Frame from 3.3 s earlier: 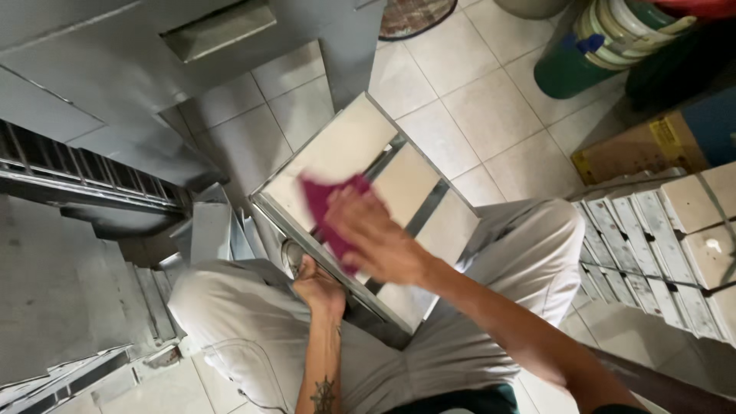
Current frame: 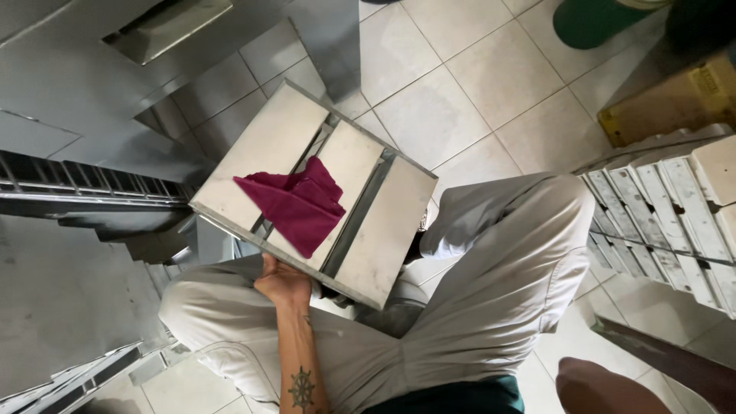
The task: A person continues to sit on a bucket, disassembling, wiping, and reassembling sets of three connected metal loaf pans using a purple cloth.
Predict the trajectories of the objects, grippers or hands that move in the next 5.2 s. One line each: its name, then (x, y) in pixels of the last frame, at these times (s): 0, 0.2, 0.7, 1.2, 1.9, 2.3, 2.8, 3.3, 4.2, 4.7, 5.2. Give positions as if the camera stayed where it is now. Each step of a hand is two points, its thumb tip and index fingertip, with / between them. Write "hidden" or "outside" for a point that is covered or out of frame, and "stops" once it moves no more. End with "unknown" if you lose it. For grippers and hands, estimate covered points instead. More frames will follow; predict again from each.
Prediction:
set of three connected metal loaf pans: (320, 193) (322, 195) (330, 191) (343, 205) (360, 205) (352, 207) (350, 207) (347, 215) (364, 213) (368, 224) (347, 228)
purple cloth: (297, 207) (297, 207) (297, 207) (309, 213) (367, 173) (357, 175) (414, 153) (349, 127) (368, 146) (396, 160) (403, 239)
left hand: (264, 260)/(273, 246) (269, 263)/(276, 249) (275, 262)/(281, 251) (291, 271)/(294, 265) (312, 270)/(316, 265) (306, 272)/(308, 266) (300, 263)/(312, 256) (312, 265)/(324, 281) (327, 259)/(330, 282) (322, 255)/(321, 273) (280, 242)/(274, 227)

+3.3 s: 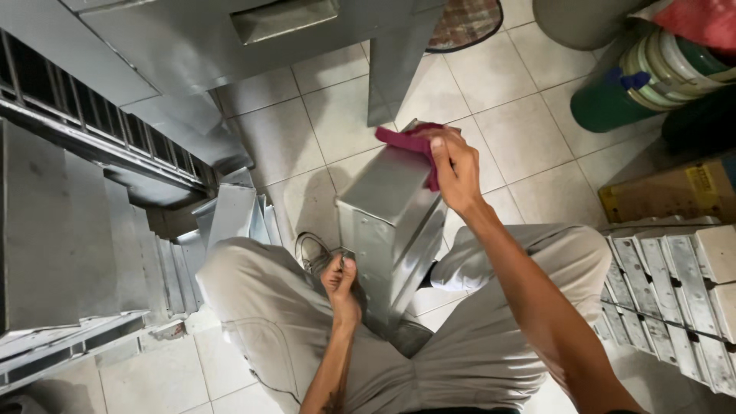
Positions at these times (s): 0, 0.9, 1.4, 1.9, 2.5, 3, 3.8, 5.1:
set of three connected metal loaf pans: (393, 224) (404, 226) (415, 236) (393, 236) (360, 228) (364, 223) (381, 226) (388, 236)
purple cloth: (419, 145) (428, 166) (449, 185) (435, 260) (359, 275) (390, 241) (363, 248) (368, 220)
left hand: (351, 265)/(356, 282) (362, 263)/(359, 286) (360, 257)/(353, 275) (329, 235)/(320, 221) (359, 230)/(324, 217) (360, 235)/(336, 203) (363, 240)/(351, 203) (360, 232)/(345, 204)
right hand: (431, 154)/(414, 154) (438, 174)/(418, 166) (443, 166)/(447, 182) (407, 229)/(414, 236) (364, 262)/(357, 243) (398, 246)/(391, 225) (350, 279)/(346, 259) (356, 252)/(358, 239)

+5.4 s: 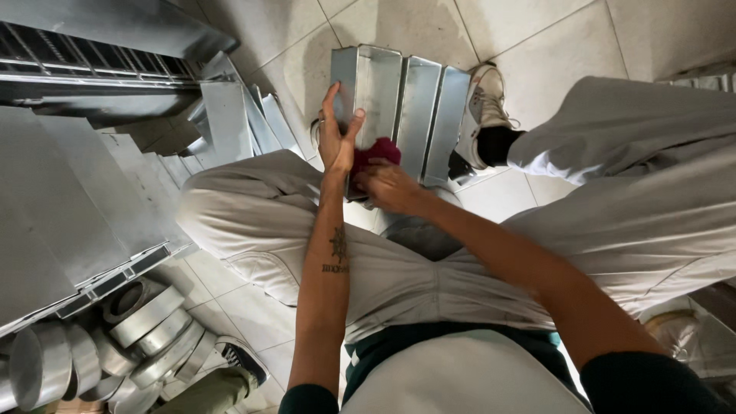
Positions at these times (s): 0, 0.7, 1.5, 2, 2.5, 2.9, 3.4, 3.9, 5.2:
set of three connected metal loaf pans: (397, 118) (396, 110) (396, 112) (396, 116) (390, 114) (385, 131) (383, 132) (392, 119) (395, 116)
purple cloth: (377, 159) (380, 125) (373, 158) (371, 183) (398, 158) (412, 75) (416, 72) (403, 143) (391, 140)
left hand: (361, 116)/(338, 88) (352, 105)/(342, 84) (357, 113)/(352, 85) (360, 114)/(350, 83) (360, 120)/(351, 91) (358, 123)/(353, 96) (360, 127)/(357, 97) (362, 124)/(356, 93) (360, 119)/(352, 93)
right hand: (365, 197)/(356, 185) (395, 122)/(382, 128) (383, 127)/(373, 131) (381, 132)/(369, 150) (419, 125)/(394, 137) (427, 71)/(419, 67) (428, 71)/(426, 56) (384, 193)/(394, 189) (399, 127)/(378, 120)

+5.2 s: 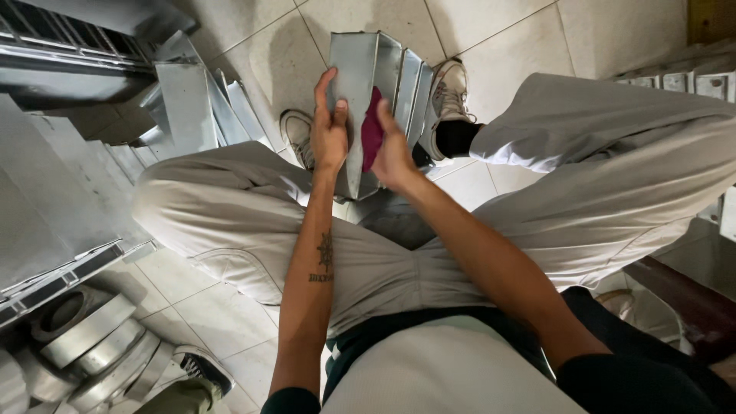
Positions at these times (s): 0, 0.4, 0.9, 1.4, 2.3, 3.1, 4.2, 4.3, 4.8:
set of three connected metal loaf pans: (377, 106) (373, 109) (372, 105) (371, 114) (372, 113) (373, 111) (365, 101) (363, 77) (412, 49)
purple cloth: (371, 130) (381, 116) (390, 134) (394, 65) (384, 141) (385, 120) (390, 115) (388, 106) (393, 130)
left hand: (342, 107)/(333, 81) (341, 106)/(335, 80) (337, 106)/(330, 79) (339, 109)/(333, 82) (336, 114)/(329, 81) (335, 117)/(328, 86) (367, 144)/(311, 86) (355, 147)/(291, 92) (358, 158)/(259, 34)
right hand: (381, 117)/(357, 111) (394, 99)/(370, 95) (394, 141)/(385, 130) (366, 133)/(363, 95) (379, 128)/(376, 136) (375, 122)/(379, 115) (359, 134)/(383, 133) (359, 125)/(379, 121) (379, 161)/(365, 133)

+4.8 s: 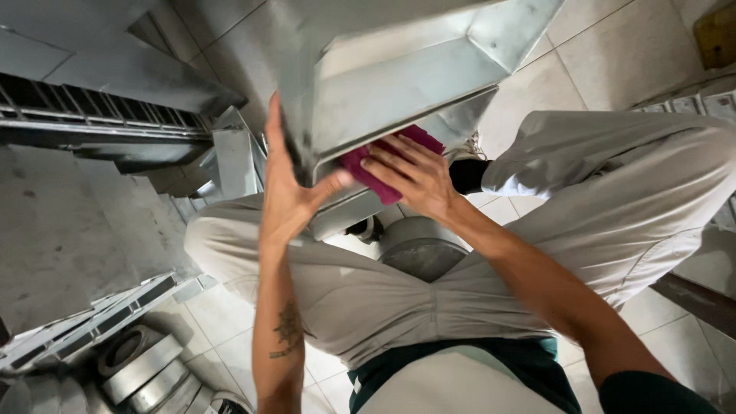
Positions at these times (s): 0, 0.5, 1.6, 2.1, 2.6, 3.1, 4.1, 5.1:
set of three connected metal loaf pans: (391, 98) (360, 112) (350, 112) (331, 110) (345, 102) (344, 103) (379, 104) (338, 132)
purple cloth: (385, 161) (392, 146) (358, 181) (339, 182) (417, 93) (381, 123) (446, 94) (417, 102)
left hand: (353, 183)/(276, 99) (334, 194)/(262, 140) (341, 198)/(265, 141) (348, 195)/(258, 146) (358, 198)/(276, 156) (354, 200)/(278, 162) (372, 224)/(269, 154) (320, 217)/(261, 175)
right hand: (376, 187)/(362, 165) (384, 180)/(376, 157) (366, 157)/(356, 163) (347, 153)/(340, 181) (452, 62)/(400, 65) (419, 85)/(352, 96) (424, 80)/(434, 77) (368, 162)/(374, 147)

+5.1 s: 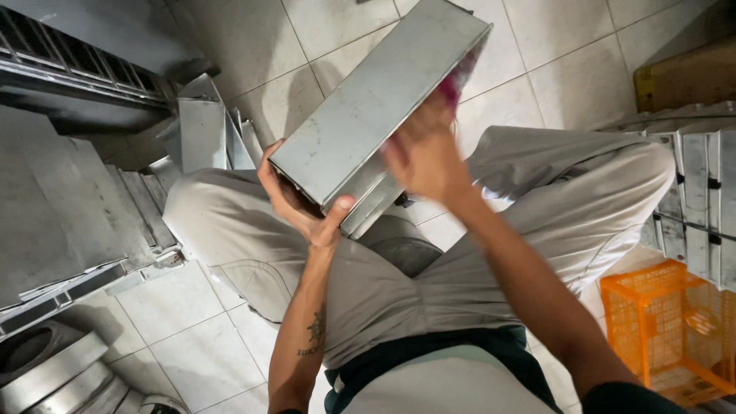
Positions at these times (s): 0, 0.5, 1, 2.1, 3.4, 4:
set of three connected metal loaf pans: (379, 115) (387, 111) (381, 113) (382, 93) (383, 127) (381, 136)
purple cloth: (443, 98) (420, 112) (429, 100) (395, 144) (424, 120) (399, 61)
left hand: (351, 205)/(280, 152) (359, 197)/(283, 145) (360, 198)/(281, 149) (382, 202)/(301, 156) (366, 148)/(358, 120) (352, 144)/(358, 122)
right hand: (384, 153)/(388, 138) (378, 169)/(383, 158) (382, 152)/(388, 144) (427, 92)/(386, 106) (430, 105)/(434, 107) (380, 115)/(382, 80)

